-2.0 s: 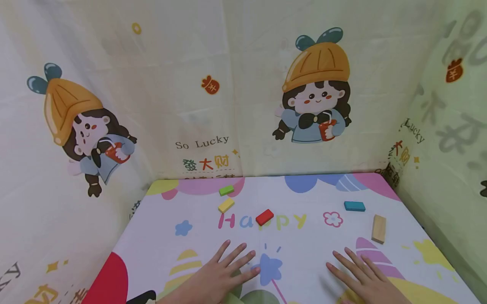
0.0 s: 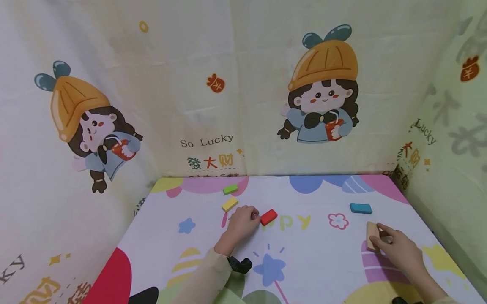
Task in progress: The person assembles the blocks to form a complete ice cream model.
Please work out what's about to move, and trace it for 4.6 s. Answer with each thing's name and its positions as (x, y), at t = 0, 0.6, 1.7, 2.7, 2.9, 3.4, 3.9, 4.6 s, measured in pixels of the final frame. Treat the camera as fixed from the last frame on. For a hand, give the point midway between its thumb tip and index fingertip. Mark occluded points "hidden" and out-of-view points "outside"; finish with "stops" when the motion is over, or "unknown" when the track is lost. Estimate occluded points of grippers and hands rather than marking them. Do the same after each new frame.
long plain wooden block: (373, 236) (338, 247) (296, 259) stops
red block: (269, 217) (269, 217) (283, 222) (292, 237) stops
left hand: (259, 220) (261, 219) (278, 223) (288, 237) (288, 239) (294, 255) (297, 269) (297, 267)
right hand: (378, 231) (340, 242) (301, 260) (300, 261) (302, 259) (329, 249) (361, 233) (378, 215)

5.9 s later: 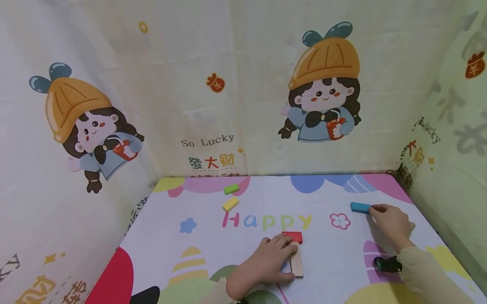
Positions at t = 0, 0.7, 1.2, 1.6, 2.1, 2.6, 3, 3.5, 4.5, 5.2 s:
blue block: (361, 208) (355, 209) (348, 209) (339, 210) (330, 211) (321, 212) (314, 214) (305, 216) (292, 222) (289, 228)
right hand: (376, 210) (369, 211) (361, 212) (352, 213) (343, 215) (334, 216) (326, 217) (317, 218) (303, 225) (301, 231)

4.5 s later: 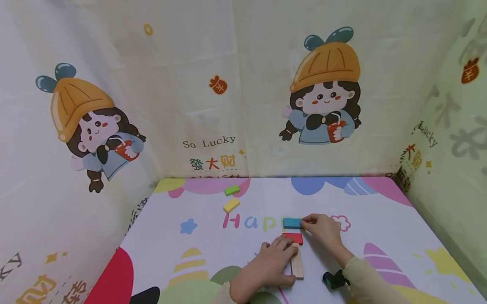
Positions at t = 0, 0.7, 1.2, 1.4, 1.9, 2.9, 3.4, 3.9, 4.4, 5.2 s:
yellow block: (231, 205) (231, 205) (231, 205) (231, 205) (231, 205) (231, 205) (232, 204) (232, 204) (241, 205) (258, 208)
left hand: (300, 270) (299, 270) (293, 259) (287, 252) (265, 239) (229, 212) (224, 209) (226, 209) (234, 210) (252, 211)
right hand: (304, 226) (302, 232) (300, 232) (295, 241) (294, 253) stops

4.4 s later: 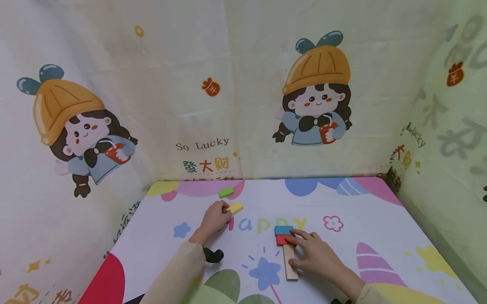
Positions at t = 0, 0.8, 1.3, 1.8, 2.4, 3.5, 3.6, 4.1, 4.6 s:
yellow block: (235, 208) (252, 210) (265, 212) (274, 214) (283, 221) stops
left hand: (228, 213) (246, 214) (259, 215) (268, 217) (276, 224) (271, 226) (272, 227) (274, 227) (280, 223)

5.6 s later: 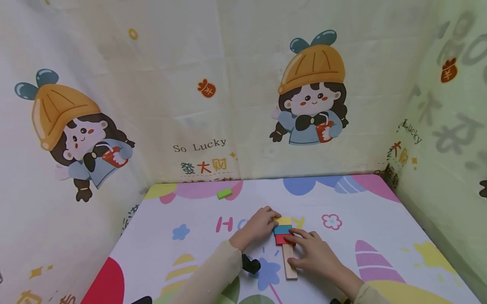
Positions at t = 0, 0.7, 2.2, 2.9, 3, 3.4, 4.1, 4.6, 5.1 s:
green block: (224, 193) (224, 193) (226, 193) (232, 195) (234, 195) (242, 198) (253, 201) (262, 204) (268, 207)
left hand: (280, 224) (257, 210) (220, 195) (227, 197) (229, 197) (237, 200) (248, 203) (257, 207) (264, 209)

